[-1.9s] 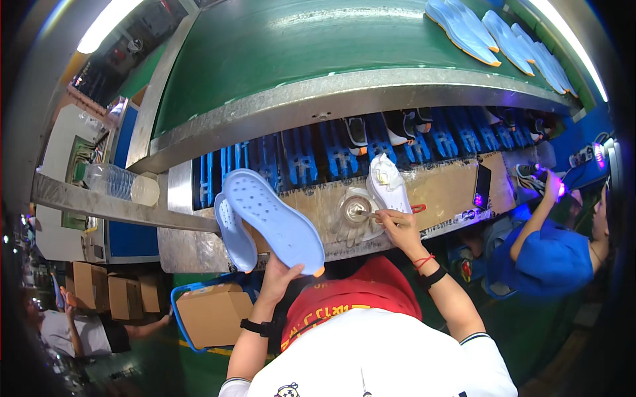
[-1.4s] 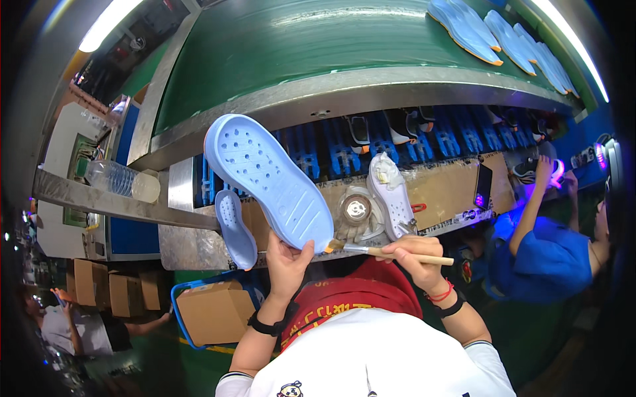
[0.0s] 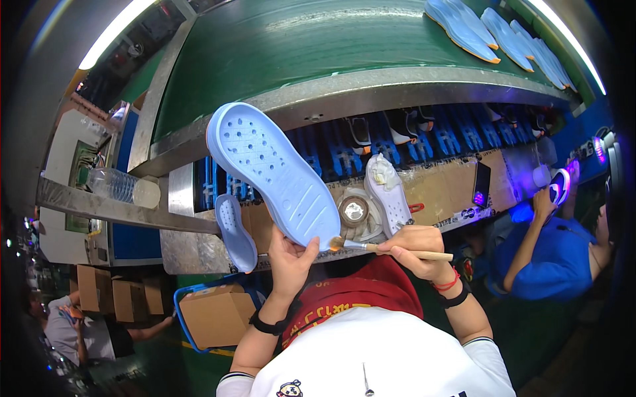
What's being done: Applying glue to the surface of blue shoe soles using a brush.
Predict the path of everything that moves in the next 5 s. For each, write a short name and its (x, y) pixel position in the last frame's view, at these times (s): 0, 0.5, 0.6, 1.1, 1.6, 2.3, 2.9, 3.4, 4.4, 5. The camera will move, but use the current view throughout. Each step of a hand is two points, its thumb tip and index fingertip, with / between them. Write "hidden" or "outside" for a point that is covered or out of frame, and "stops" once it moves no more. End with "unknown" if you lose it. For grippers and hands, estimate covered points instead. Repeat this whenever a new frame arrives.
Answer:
wooden-handled glue brush: (392, 249) (399, 249) (405, 250) (487, 230) (450, 238) (391, 213) (378, 216) (399, 227) (397, 243) (394, 254)
light blue shoe sole: (275, 177) (280, 173) (283, 171) (372, 106) (425, 25) stops
light blue shoe sole: (236, 233) (236, 233) (236, 233) (236, 233) (237, 227) (237, 224) (259, 219) (268, 178) (278, 167) (281, 166)
left hand: (317, 238)/(297, 214) (321, 238)/(301, 214) (323, 237)/(303, 213) (397, 162)/(379, 120) (334, 183)/(312, 158) (243, 256)/(245, 247) (287, 270)/(273, 246) (302, 240)/(286, 220) (311, 237)/(295, 218) (314, 235)/(298, 216)
right hand: (396, 249)/(388, 250) (406, 246)/(398, 247) (408, 248)/(399, 248) (501, 236)/(489, 228) (451, 236)/(441, 227) (394, 217)/(388, 214) (375, 214)/(372, 212) (404, 223)/(393, 222) (397, 242)/(388, 243) (395, 251)/(385, 251)

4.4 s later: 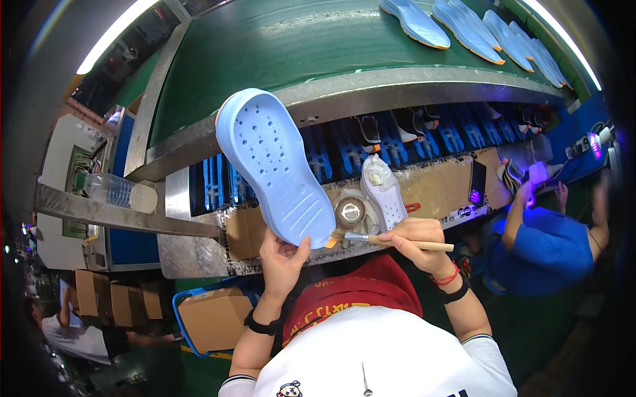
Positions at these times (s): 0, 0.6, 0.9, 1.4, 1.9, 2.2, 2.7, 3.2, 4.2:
wooden-handled glue brush: (394, 241) (392, 252) (401, 245) (445, 237) (468, 242) (458, 241) (480, 243) (467, 235) (381, 214)
light blue shoe sole: (275, 169) (278, 168) (283, 166) (342, 144) (400, 29) (400, 29) (393, 21) (431, 24) (449, 29)
left hand: (309, 238)/(293, 219) (312, 236)/(295, 217) (314, 236)/(298, 216) (352, 217)/(332, 188) (386, 44)/(378, 47) (338, 24)/(324, 19) (356, 25)/(357, 20) (397, 25)/(387, 17) (301, 322)/(300, 323)
right hand: (394, 240)/(385, 241) (392, 249)/(383, 250) (405, 240)/(396, 240) (455, 236)/(444, 232) (476, 242)/(463, 235) (465, 242)/(455, 231) (486, 244)/(479, 234) (464, 229)/(458, 222) (400, 217)/(390, 215)

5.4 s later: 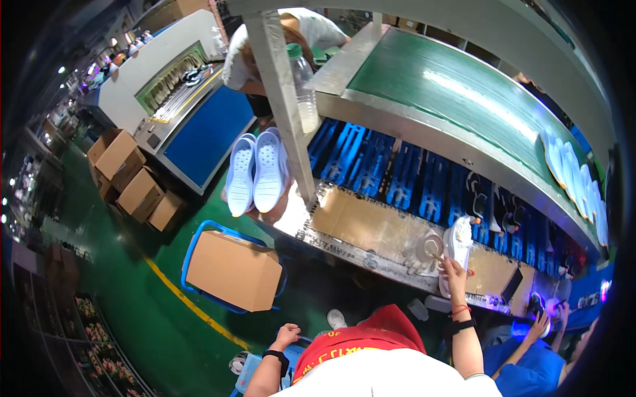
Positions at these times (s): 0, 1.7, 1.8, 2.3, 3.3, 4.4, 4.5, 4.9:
light blue shoe sole: (268, 171) (283, 179) (282, 179) (290, 189) (395, 244) (393, 236) (393, 236) (385, 236)
light blue shoe sole: (240, 176) (244, 178) (238, 177) (239, 189) (329, 240) (350, 200) stops
stack of light blue soles: (237, 171) (255, 174) (249, 173) (249, 184) (326, 224) (341, 192) stops
left hand: (298, 329)/(297, 327) (253, 202)/(255, 203) (252, 203)/(254, 204) (256, 218)/(258, 217) (309, 266)/(308, 260) (343, 243)/(335, 221) (359, 261)/(353, 245) (361, 270)/(357, 260)
right hand: (447, 261)/(445, 258) (298, 209)/(300, 195) (293, 200)/(303, 197) (300, 221)/(305, 212) (389, 274)/(393, 266) (434, 275)/(446, 268) (436, 269)/(444, 262) (446, 264)/(444, 259)

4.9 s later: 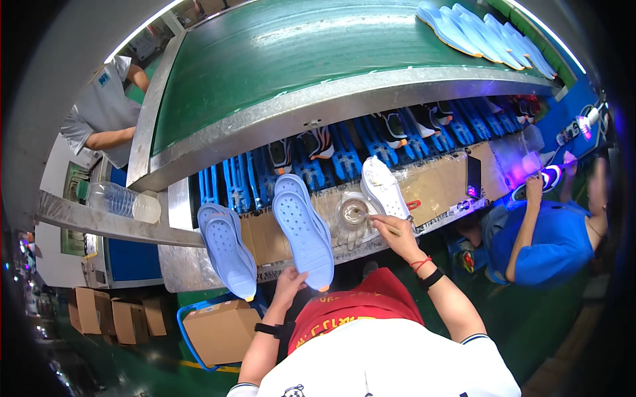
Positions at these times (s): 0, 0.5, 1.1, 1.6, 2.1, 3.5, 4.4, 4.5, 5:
wooden-handled glue brush: (378, 220) (379, 219) (393, 241) (384, 248) (392, 239) (517, 228) (424, 238) (414, 238) (397, 249)
light blue shoe sole: (303, 233) (272, 219) (275, 175) (276, 174) (279, 172) (427, 90) (436, 29) stops
left hand: (306, 275)/(298, 267) (304, 270)/(289, 246) (314, 236)/(295, 217) (315, 238)/(296, 218) (318, 239)/(299, 218) (435, 128)/(419, 114) (248, 280)/(208, 277) (252, 281)/(212, 278) (223, 295)/(222, 284)
right hand: (377, 223)/(374, 218) (380, 222)/(376, 220) (403, 238)/(392, 239) (393, 244)/(384, 245) (400, 237)/(391, 238) (532, 240)/(521, 230) (432, 236)/(420, 233) (421, 236)/(408, 234) (404, 245)/(391, 244)

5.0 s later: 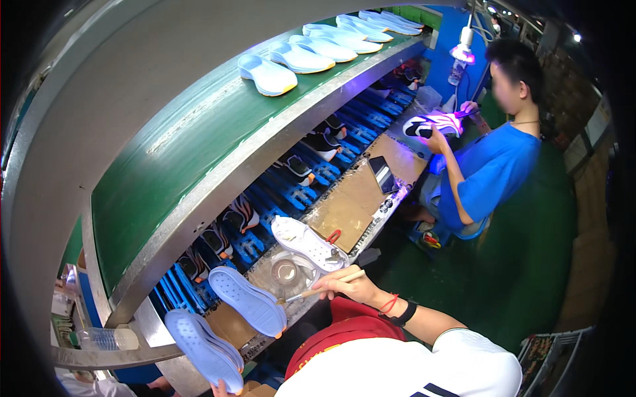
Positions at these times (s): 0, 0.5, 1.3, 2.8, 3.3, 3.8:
wooden-handled glue brush: (322, 288) (326, 286) (311, 299) (328, 276) (336, 273) (423, 221)
light blue shoe sole: (203, 351) (185, 299) (175, 296) (196, 266) (205, 261) (238, 106)
left hand: (222, 386)/(219, 378) (242, 329)/(226, 319) (248, 324)/(234, 316) (255, 306)/(240, 298) (263, 302)/(244, 290) (235, 123)/(237, 123)
right hand: (326, 282)/(316, 286) (341, 277)/(327, 283) (314, 294)/(307, 298) (330, 276)/(322, 279) (344, 265)/(337, 268) (434, 218)/(417, 217)

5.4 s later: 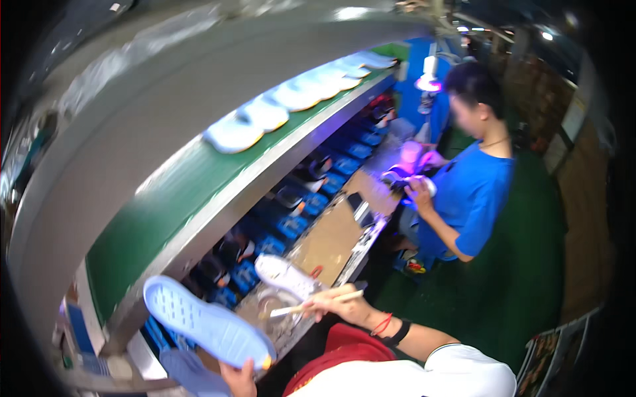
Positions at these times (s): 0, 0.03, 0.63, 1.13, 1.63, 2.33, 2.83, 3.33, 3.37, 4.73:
wooden-handled glue brush: (314, 304) (312, 304) (306, 324) (302, 328) (303, 323) (311, 313) (339, 274) (294, 302) (296, 301) (284, 331)
light blue shoe sole: (209, 326) (205, 321) (183, 297) (181, 300) (188, 297) (193, 279) (188, 164) stops
light blue shoe sole: (191, 373) (191, 373) (191, 373) (191, 373) (191, 373) (191, 373) (191, 373) (193, 373) (195, 374) (182, 319)
left hand: (250, 359)/(228, 345) (250, 357)/(224, 342) (246, 336)/(222, 324) (246, 339)/(222, 327) (251, 340)/(229, 329) (250, 322)/(227, 309) (209, 196)/(196, 193) (227, 387)/outside (227, 388)/outside (236, 348)/(217, 342)
right hand: (318, 302)/(306, 306) (320, 301)/(309, 305) (307, 320)/(300, 322) (303, 323)/(298, 327) (306, 317)/(300, 321) (315, 306)/(311, 312) (355, 264)/(340, 269) (296, 298)/(293, 301) (294, 299)/(291, 301) (284, 327)/(280, 330)

